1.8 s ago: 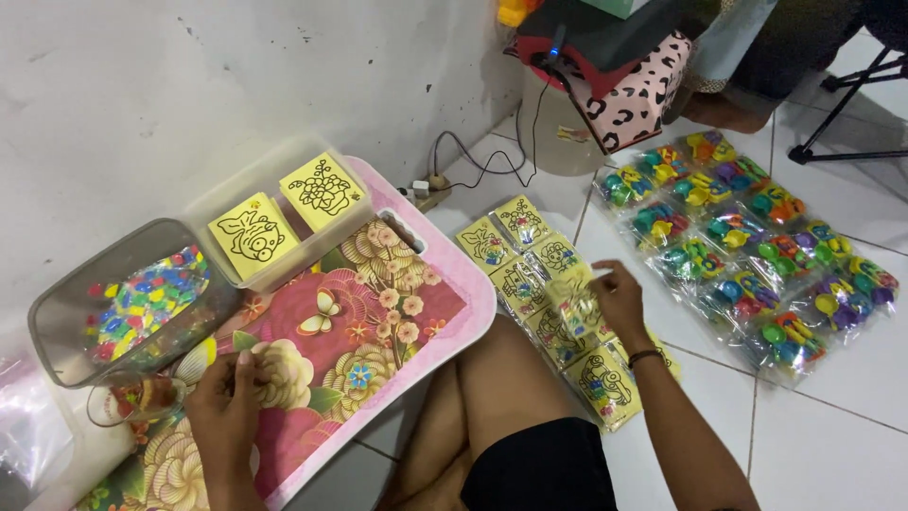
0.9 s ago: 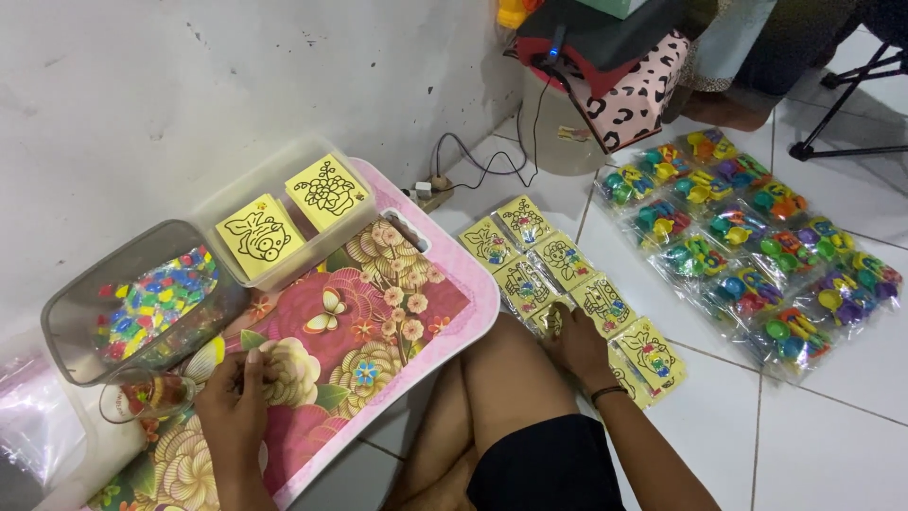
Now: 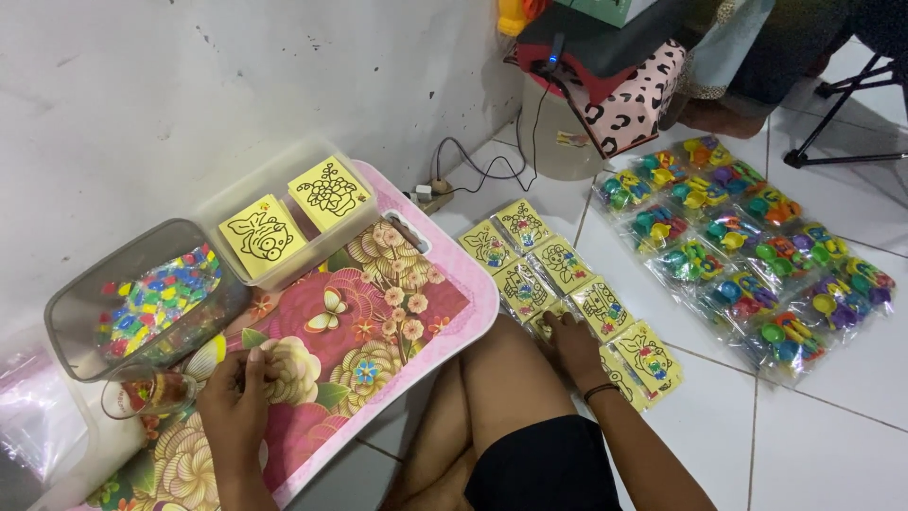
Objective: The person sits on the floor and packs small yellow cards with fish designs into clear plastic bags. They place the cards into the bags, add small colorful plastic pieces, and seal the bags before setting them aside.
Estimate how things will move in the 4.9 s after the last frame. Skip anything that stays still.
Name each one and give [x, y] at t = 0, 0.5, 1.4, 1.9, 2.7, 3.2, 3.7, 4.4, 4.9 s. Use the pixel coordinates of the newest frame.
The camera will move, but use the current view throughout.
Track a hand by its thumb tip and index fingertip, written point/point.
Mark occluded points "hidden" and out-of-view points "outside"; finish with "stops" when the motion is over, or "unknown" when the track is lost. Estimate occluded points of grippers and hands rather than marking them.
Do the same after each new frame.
bagged yellow card with colorful pieces: [550, 325] [552, 326] [552, 329] [552, 324] [532, 377] hidden hidden hidden hidden
clear plastic bag: [37, 416] [37, 416] [37, 416] [37, 416] [37, 416] [37, 416] [37, 416] [64, 389] [42, 322]
left hand: [256, 354]/[268, 361] [255, 354]/[268, 364] [257, 353]/[269, 361] [256, 352]/[269, 355] [254, 369]/[266, 385] [235, 360]/[253, 366] [28, 405]/[34, 398] [102, 416]/[108, 416] [40, 359]/[58, 369]
right hand: [539, 341]/[545, 318] [539, 336]/[565, 310] [535, 339]/[569, 304] [548, 325]/[572, 302] [289, 336]/[274, 324] [285, 320]/[280, 310] [303, 300]/[303, 305] [310, 290]/[312, 297] [312, 289]/[325, 308]

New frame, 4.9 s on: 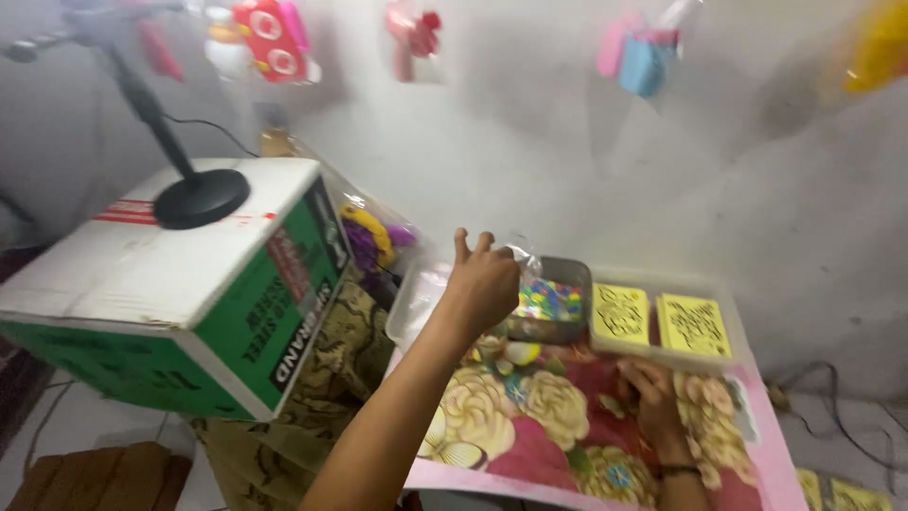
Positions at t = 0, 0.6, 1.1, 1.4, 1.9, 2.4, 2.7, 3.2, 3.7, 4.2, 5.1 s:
clear plastic bag: [516, 261] [621, 383] [598, 376] [590, 373] [585, 376] [590, 375] [589, 374] [592, 380] [592, 381] [598, 379] [589, 379]
left hand: [505, 278]/[499, 287] [596, 391]/[602, 383] [592, 384]/[580, 351] [580, 373]/[570, 377] [564, 366]/[552, 380] [571, 358]/[559, 379] [572, 356]/[560, 376] [573, 359]/[558, 384] [573, 361]/[559, 385] [573, 364]/[562, 385] [571, 372]/[569, 364]
right hand: [626, 365]/[622, 386] [618, 366]/[605, 355] [621, 367]/[618, 361] [622, 364]/[620, 361] [625, 359]/[622, 364] [646, 347]/[631, 370] [638, 346]/[640, 396] [648, 354]/[641, 382] [672, 356]/[606, 381] [692, 350]/[644, 394] [639, 352]/[615, 398]

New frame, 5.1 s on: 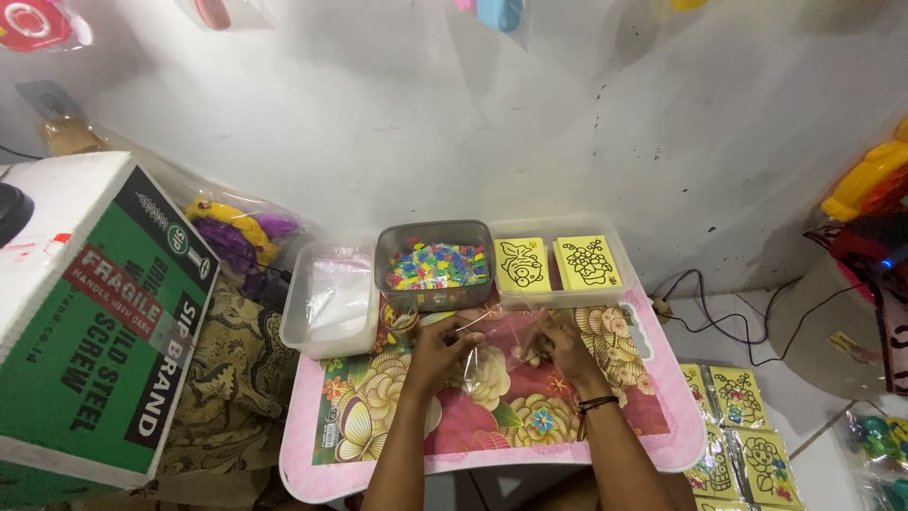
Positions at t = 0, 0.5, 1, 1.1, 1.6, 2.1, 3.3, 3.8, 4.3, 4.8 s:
left hand: [483, 339]/[480, 331] [483, 341]/[482, 335] [482, 337]/[481, 329] [482, 338]/[481, 329] [484, 346]/[484, 336] [482, 344]/[483, 338] [476, 339]/[483, 337] [472, 332]/[480, 345] [463, 318]/[465, 354] [475, 329]/[485, 329]
right hand: [540, 304]/[527, 354] [537, 295]/[541, 337] [563, 296]/[551, 336] [568, 298]/[539, 317] [553, 301]/[535, 338] [547, 300]/[540, 343] [556, 300]/[531, 336] [559, 297]/[528, 330] [576, 294]/[547, 299] [541, 256]/[547, 262]

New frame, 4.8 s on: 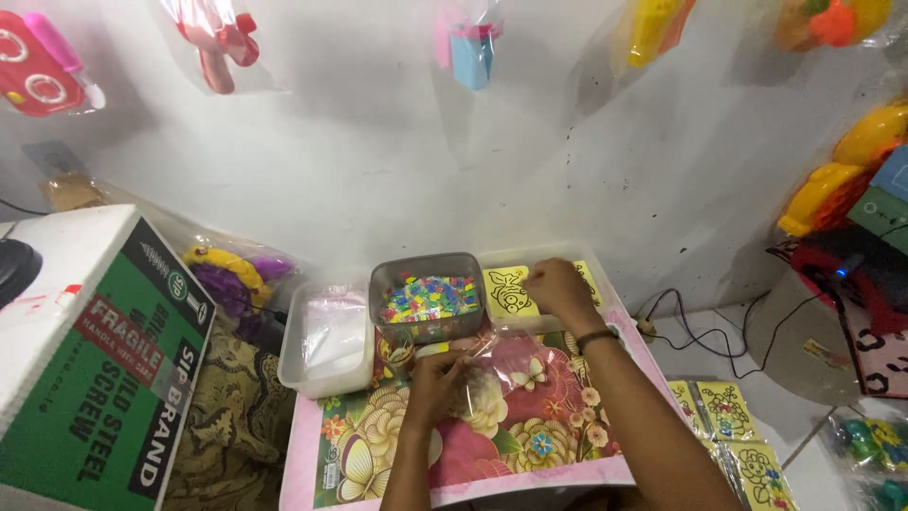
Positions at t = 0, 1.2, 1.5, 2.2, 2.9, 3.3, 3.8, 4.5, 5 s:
yellow fish card: [511, 291] [514, 268] [582, 301] [567, 324] [561, 336] [542, 342] [512, 364] [514, 350] [496, 365]
right hand: [527, 286]/[533, 292] [527, 273]/[531, 268] [589, 313]/[634, 286] [580, 334]/[611, 326] [586, 337]/[607, 327] [567, 340]/[580, 325] [526, 349]/[538, 330] [545, 340]/[551, 330] [529, 353]/[526, 350]

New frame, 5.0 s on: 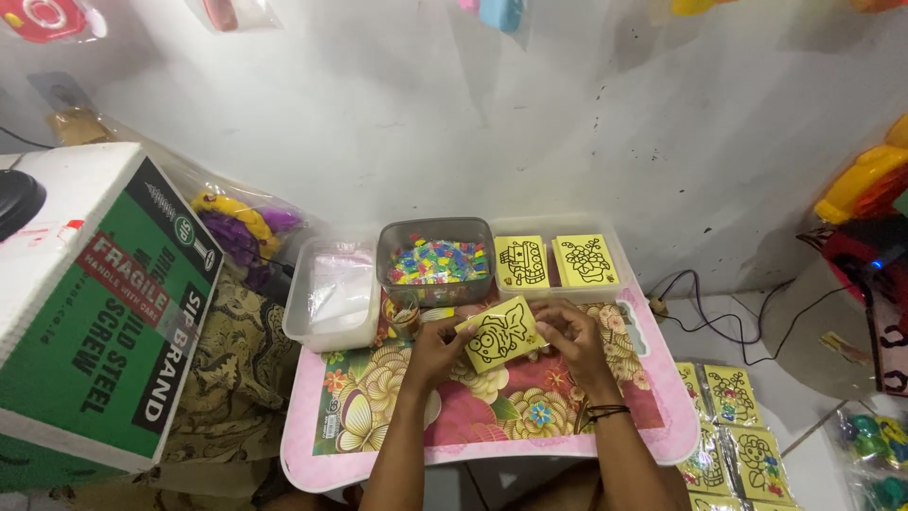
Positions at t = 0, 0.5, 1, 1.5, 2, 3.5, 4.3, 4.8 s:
clear plastic bag: [504, 341] [509, 341] [515, 335] [514, 339] [517, 333] [513, 325] stops
left hand: [478, 330]/[479, 343] [480, 335]/[471, 360] [485, 338]/[472, 365] [478, 334]/[470, 365] [478, 333]/[470, 363] [484, 339]/[480, 336] [483, 338]/[476, 342] [485, 340]/[476, 343]

